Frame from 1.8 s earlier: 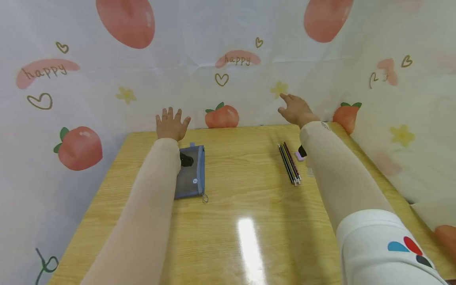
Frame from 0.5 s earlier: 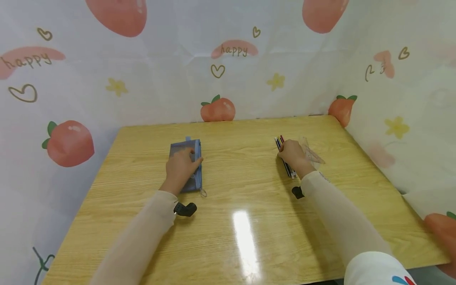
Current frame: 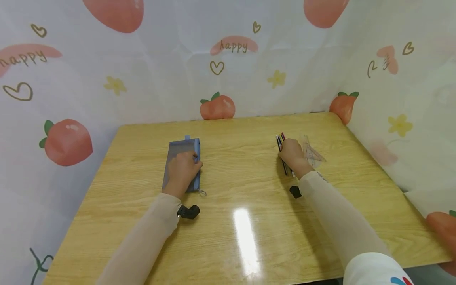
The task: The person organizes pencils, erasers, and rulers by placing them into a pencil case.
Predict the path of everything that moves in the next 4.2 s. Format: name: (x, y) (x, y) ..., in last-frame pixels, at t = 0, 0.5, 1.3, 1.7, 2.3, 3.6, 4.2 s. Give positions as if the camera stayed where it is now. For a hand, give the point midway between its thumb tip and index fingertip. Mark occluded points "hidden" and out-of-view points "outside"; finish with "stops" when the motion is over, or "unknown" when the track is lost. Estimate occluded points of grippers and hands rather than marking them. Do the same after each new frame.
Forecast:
blue mesh pencil case: (184, 164) (185, 164) (189, 165) (190, 165) (195, 165) (203, 166) (208, 167)
black pencil: (281, 155) (281, 155) (272, 152) (267, 152) (258, 153) (231, 163) (223, 165)
left hand: (196, 159) (195, 157) (196, 155) (197, 156) (201, 155) (205, 156) (208, 157)
right hand: (281, 155) (278, 156) (269, 147) (266, 147) (258, 150) (229, 159) (221, 161)

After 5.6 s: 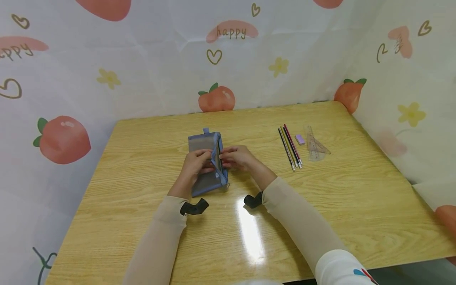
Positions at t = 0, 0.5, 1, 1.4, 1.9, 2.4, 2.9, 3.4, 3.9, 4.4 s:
black and silver striped pencil: (286, 149) (286, 149) (286, 149) (286, 149) (276, 142) (278, 144) (272, 150) (261, 150) (253, 149) (247, 149)
right hand: (218, 154) (219, 155) (260, 142) (282, 145) (283, 145) (280, 148) (270, 142) (260, 143) (252, 144) (244, 146)

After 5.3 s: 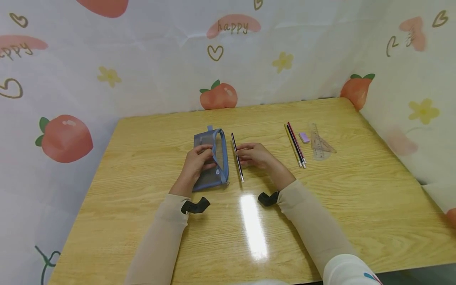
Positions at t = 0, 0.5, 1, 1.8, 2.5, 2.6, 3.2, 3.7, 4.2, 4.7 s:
black and silver striped pencil: (237, 157) (233, 158) (230, 160) (228, 158) hidden hidden hidden hidden hidden hidden
right hand: (235, 151) (229, 153) (226, 153) (225, 151) (227, 150) (233, 147) (289, 134) (288, 139) stops

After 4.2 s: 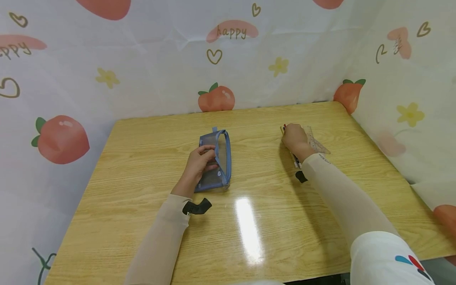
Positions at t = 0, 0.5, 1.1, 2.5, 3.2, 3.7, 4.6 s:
yellow pencil: (288, 146) (287, 146) (286, 146) (252, 154) (240, 161) (234, 161) (229, 160)
right hand: (285, 140) (283, 141) (281, 140) (248, 143) (234, 149) (229, 150) (225, 148)

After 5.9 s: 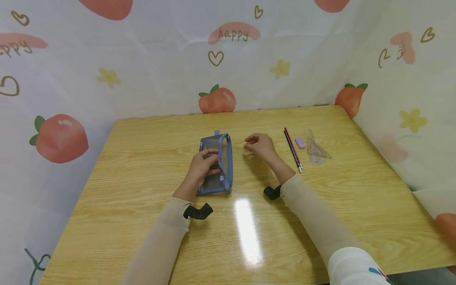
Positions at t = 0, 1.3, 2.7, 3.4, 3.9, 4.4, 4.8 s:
dark blue pencil: (292, 151) (290, 152) (263, 159) (251, 160) (246, 161) (242, 161) (238, 163)
right hand: (244, 144) (285, 143) (260, 149) (248, 151) (243, 152) (239, 152) (234, 153)

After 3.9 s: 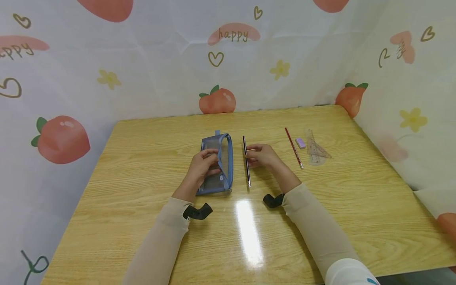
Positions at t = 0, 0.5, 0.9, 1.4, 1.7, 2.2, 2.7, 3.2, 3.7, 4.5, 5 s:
dark blue pencil: (247, 161) (242, 161) (238, 163) (234, 163) (232, 164) (231, 164) (229, 162) hidden hidden hidden hidden
right hand: (244, 152) (239, 153) (234, 153) (229, 153) (228, 154) (227, 152) (225, 152) (223, 154) (245, 147) (292, 145) (292, 145)

